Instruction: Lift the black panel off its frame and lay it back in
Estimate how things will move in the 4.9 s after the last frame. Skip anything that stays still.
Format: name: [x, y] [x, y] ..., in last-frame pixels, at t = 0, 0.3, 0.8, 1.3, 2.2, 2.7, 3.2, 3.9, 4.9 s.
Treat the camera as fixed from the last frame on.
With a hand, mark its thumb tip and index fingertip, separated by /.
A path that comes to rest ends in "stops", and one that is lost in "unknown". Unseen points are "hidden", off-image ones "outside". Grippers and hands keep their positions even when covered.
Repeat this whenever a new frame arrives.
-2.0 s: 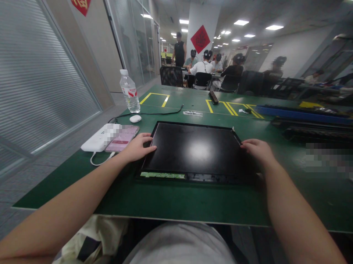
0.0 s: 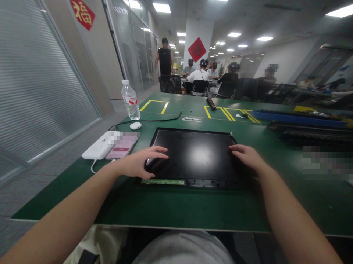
left hand: [152, 175]/[168, 159] [158, 166]/[164, 153] [152, 152]/[156, 148] [150, 152]/[156, 147] [150, 152]/[156, 141] [152, 146]/[154, 134] [158, 148]/[153, 137] [158, 148]/[158, 137] [157, 146]/[158, 133]
right hand: [233, 152]/[228, 150] [234, 151]/[230, 148] [242, 152]/[238, 151] [239, 154]/[236, 151] [240, 153]/[236, 150] [240, 153]/[236, 150] [238, 153]/[235, 150] [238, 153]/[235, 150] [238, 151]/[236, 145]

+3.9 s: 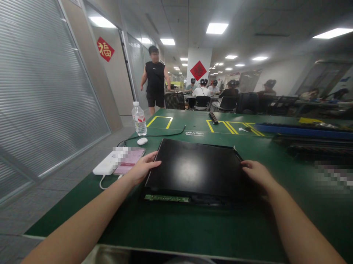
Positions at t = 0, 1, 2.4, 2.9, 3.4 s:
black flat screen panel: [199, 166] [199, 164] [209, 158] [238, 154] [263, 150]
left hand: [163, 163]/[164, 152] [163, 161]/[164, 148] [157, 153]/[160, 149] [159, 157]/[158, 153] [162, 164]/[162, 160]

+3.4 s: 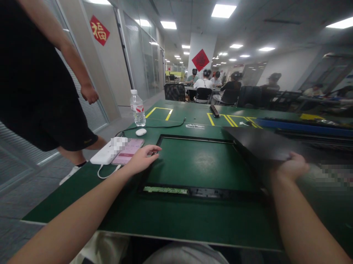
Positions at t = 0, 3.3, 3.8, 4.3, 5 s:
black flat screen panel: [265, 144] [238, 137] [225, 143] [219, 141] [214, 137]
left hand: [161, 155]/[162, 151] [160, 150]/[159, 139] [162, 153]/[163, 141] [160, 152]/[156, 142] [162, 155]/[156, 145]
right hand: [286, 155]/[296, 156] [279, 152]/[281, 148] [274, 154]/[272, 151] [263, 153]/[262, 148] [255, 152]/[255, 147]

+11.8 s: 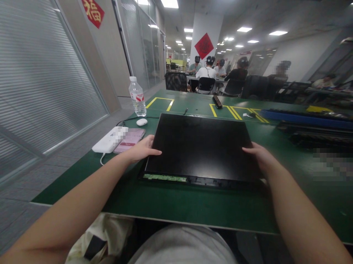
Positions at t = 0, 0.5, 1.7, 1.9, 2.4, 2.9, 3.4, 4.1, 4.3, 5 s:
black flat screen panel: [202, 144] [203, 144] [203, 144] [203, 144] [203, 144] [202, 145] [196, 139] [194, 143] [195, 144] [197, 147]
left hand: [163, 154]/[161, 140] [163, 154]/[161, 140] [163, 155]/[161, 141] [163, 154]/[161, 140] [163, 154]/[161, 139] [163, 154]/[161, 139] [159, 142]/[156, 129] [159, 138]/[156, 131] [160, 140]/[157, 134] [161, 142]/[162, 135]
right hand: [241, 151]/[240, 143] [241, 151]/[240, 144] [241, 151]/[240, 144] [241, 151]/[240, 144] [241, 151]/[240, 144] [242, 150]/[240, 144] [248, 145]/[245, 139] [246, 142]/[246, 140] stops

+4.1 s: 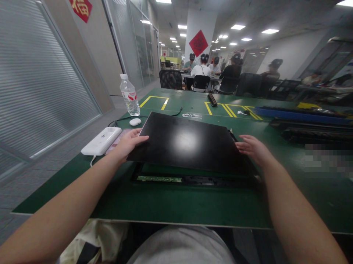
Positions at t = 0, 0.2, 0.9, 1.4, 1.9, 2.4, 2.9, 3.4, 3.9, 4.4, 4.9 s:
left hand: [152, 138]/[149, 131] [154, 140]/[150, 134] [154, 143]/[155, 135] [154, 143]/[157, 132] [157, 145]/[159, 134] [156, 147]/[154, 134] [156, 148]/[153, 135] [156, 149]/[154, 135] [157, 146]/[155, 136] [156, 148]/[154, 137] [158, 149]/[155, 137]
right hand: [241, 139]/[240, 138] [243, 138]/[241, 138] [242, 139]/[241, 139] [243, 139]/[241, 140] [240, 139]/[239, 141] [240, 140]/[239, 143] [241, 142]/[239, 145] stops

